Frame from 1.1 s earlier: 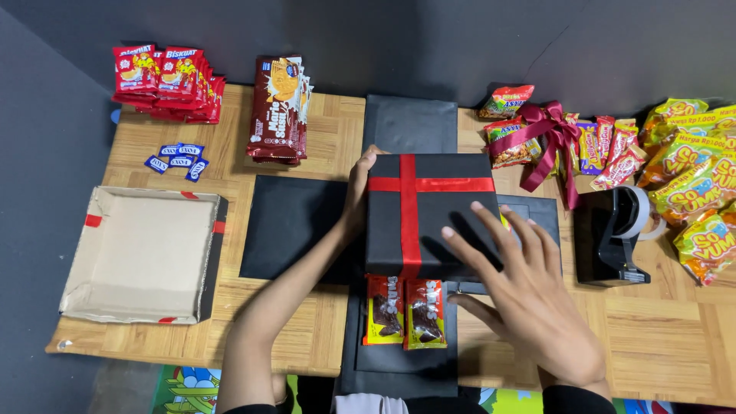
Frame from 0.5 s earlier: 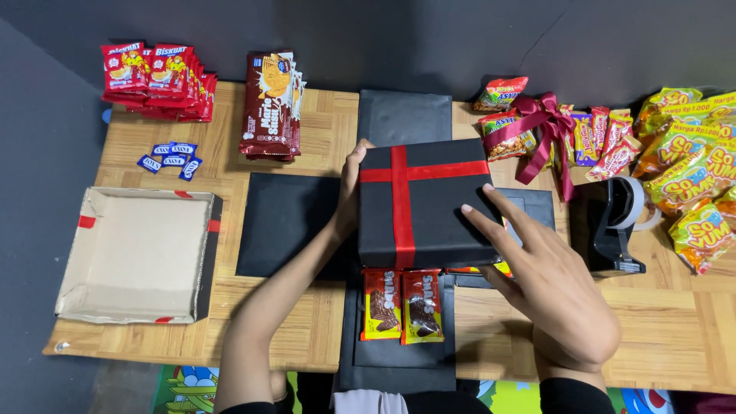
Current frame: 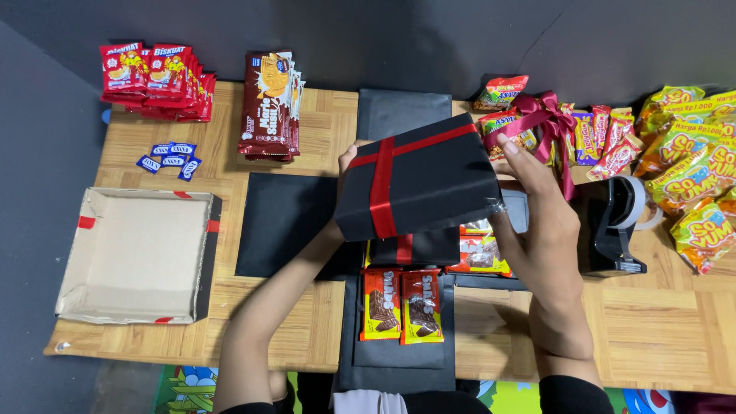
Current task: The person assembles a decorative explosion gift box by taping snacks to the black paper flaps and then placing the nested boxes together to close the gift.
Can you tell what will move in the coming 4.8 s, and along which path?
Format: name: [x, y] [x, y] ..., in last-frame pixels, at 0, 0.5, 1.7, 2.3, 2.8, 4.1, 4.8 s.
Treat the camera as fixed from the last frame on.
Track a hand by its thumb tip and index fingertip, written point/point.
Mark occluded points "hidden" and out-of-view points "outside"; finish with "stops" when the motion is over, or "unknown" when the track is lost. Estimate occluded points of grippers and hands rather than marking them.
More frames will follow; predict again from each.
large black lid with red ribbon: [419, 178] [388, 160] [441, 172] [444, 174] [440, 171] [435, 191] [426, 173]
left hand: [373, 161]/[390, 145] [363, 161]/[379, 145] [374, 169]/[379, 134] [343, 173]/[372, 133] [385, 172]/[377, 137] [368, 164]/[383, 160] [373, 167]/[378, 159]
right hand: [495, 212]/[510, 147] [468, 165]/[468, 113] [457, 152]/[458, 127] [457, 157]/[459, 129] [454, 155]/[456, 125] [459, 166]/[463, 131] [524, 224]/[535, 192]

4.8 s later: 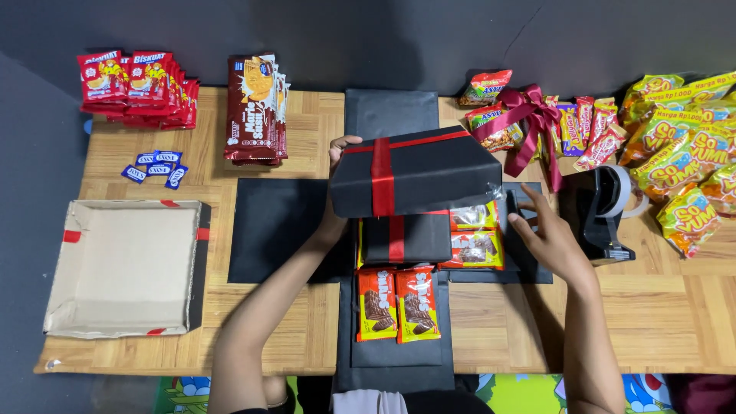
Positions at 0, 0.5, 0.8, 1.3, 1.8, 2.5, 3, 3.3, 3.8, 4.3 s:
large black lid with red ribbon: [414, 171] [417, 164] [419, 163] [429, 180] [422, 203] [410, 211] stops
black box flap with taped snacks: [480, 233] [470, 229] [460, 227] [462, 240] hidden hidden hidden hidden hidden hidden
left hand: [361, 168]/[366, 159] [347, 154]/[359, 146] [338, 149]/[356, 143] [357, 158]/[368, 146] [348, 158]/[365, 149] [350, 162]/[368, 160] [354, 160]/[370, 158] stops
right hand: [514, 217]/[524, 185] [495, 174]/[482, 177] [486, 155]/[487, 151] [487, 137]/[459, 115] [496, 142]/[463, 154] [493, 144]/[455, 164] [491, 145]/[458, 165] [489, 144]/[455, 164] [488, 145]/[456, 163] [482, 142]/[453, 162]

